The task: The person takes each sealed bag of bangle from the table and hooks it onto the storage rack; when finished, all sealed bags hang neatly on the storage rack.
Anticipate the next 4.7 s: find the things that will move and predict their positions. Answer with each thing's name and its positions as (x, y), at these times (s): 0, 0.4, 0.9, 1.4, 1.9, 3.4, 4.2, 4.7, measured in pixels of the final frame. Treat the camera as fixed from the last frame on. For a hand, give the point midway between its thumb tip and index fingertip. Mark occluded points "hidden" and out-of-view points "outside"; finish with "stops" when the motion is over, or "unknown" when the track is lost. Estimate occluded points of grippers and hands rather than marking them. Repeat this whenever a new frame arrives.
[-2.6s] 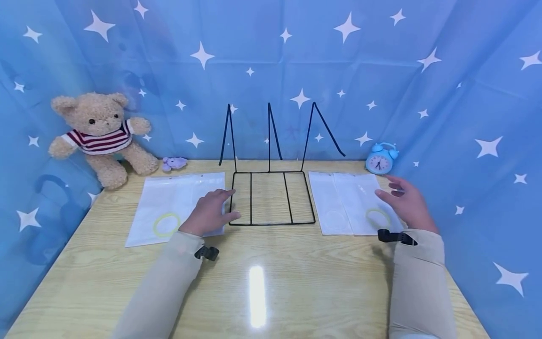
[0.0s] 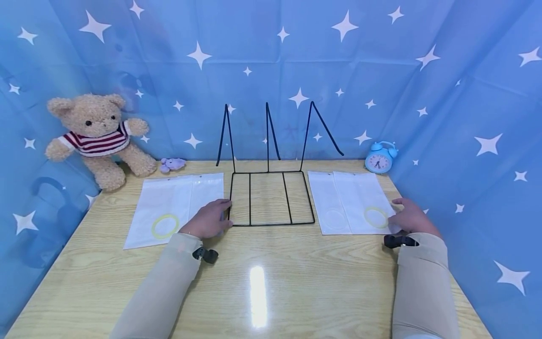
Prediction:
sealed bag with yellow bangle: (362, 202) (361, 202) (359, 201) (359, 190) (358, 181) (355, 184) (341, 170) (337, 168)
right hand: (401, 212) (400, 210) (397, 208) (395, 199) (395, 192) (395, 194) (381, 184) (376, 184)

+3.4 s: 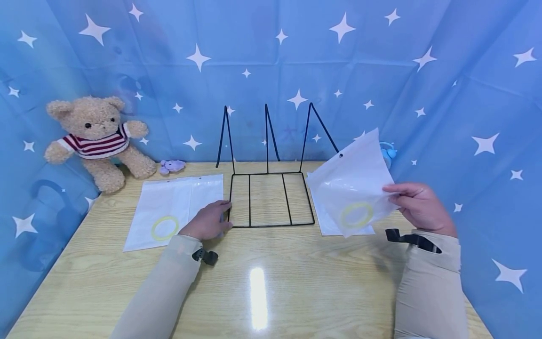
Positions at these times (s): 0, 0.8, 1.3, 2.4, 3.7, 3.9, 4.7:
sealed bag with yellow bangle: (354, 185) (340, 170) (336, 169) (326, 152) (323, 145) (321, 144) (311, 139)
right hand: (394, 194) (379, 184) (375, 184) (360, 175) (356, 175) (356, 175) (360, 183)

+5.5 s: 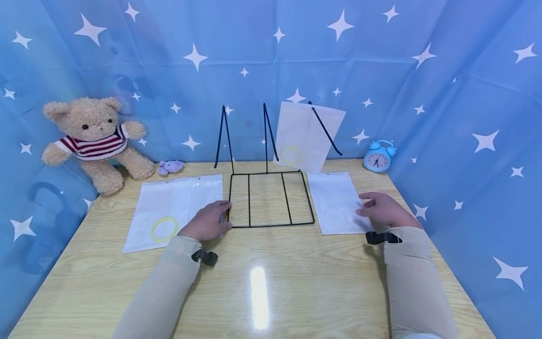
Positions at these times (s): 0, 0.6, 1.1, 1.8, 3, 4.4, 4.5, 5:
sealed bag with white bangle: (338, 202) (337, 202) (338, 202) (344, 189) (390, 147) (356, 155) (355, 156) (330, 171)
right hand: (365, 205) (366, 213) (362, 213) (369, 199) (401, 172) (378, 176) (378, 177) (362, 187)

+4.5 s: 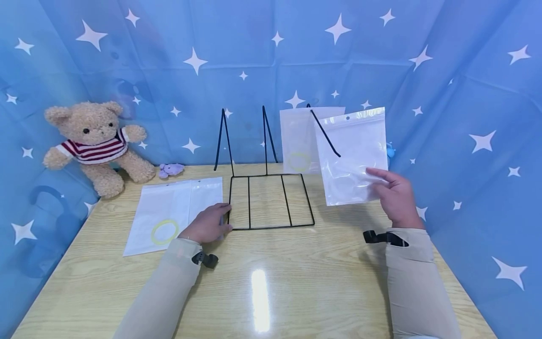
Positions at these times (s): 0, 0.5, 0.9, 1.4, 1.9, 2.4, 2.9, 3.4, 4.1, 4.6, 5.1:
sealed bag with white bangle: (352, 157) (328, 173) (311, 185) (304, 188) (299, 184) (297, 179) (297, 177) (293, 167) (291, 166) (293, 154) (292, 149)
right hand: (377, 177) (361, 188) (350, 197) (346, 201) (339, 199) (335, 195) (334, 191) (332, 188) (329, 188) (327, 186) (324, 188)

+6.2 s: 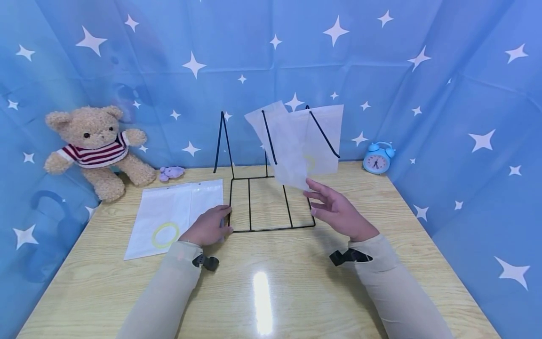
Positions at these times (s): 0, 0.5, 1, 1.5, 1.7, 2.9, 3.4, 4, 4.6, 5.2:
sealed bag with white bangle: (281, 144) (271, 150) stops
sealed bag with yellow bangle: (163, 220) (163, 220) (163, 220) (163, 220) (163, 220) (162, 217) (170, 206) (182, 196) (192, 206) (197, 204)
left hand: (238, 217) (239, 218) (237, 215) (189, 202) (166, 207) (150, 220) (155, 203) (163, 192) (168, 198) (172, 199)
right hand: (316, 194) (318, 195) (318, 214) stops

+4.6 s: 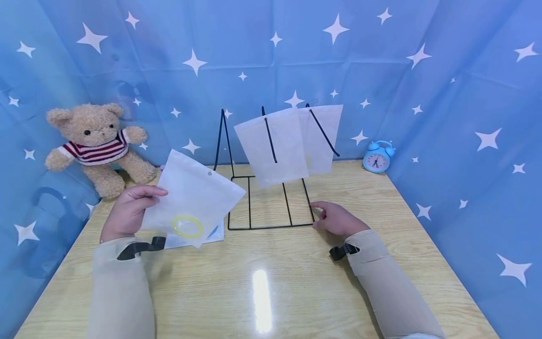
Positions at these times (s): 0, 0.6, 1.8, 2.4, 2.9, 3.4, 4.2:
sealed bag with yellow bangle: (191, 200) (195, 197) (207, 177) (211, 168) (225, 163) (220, 167) (221, 153)
left hand: (168, 195) (171, 196) (185, 184) (190, 182) (209, 194) (212, 199) (212, 189)

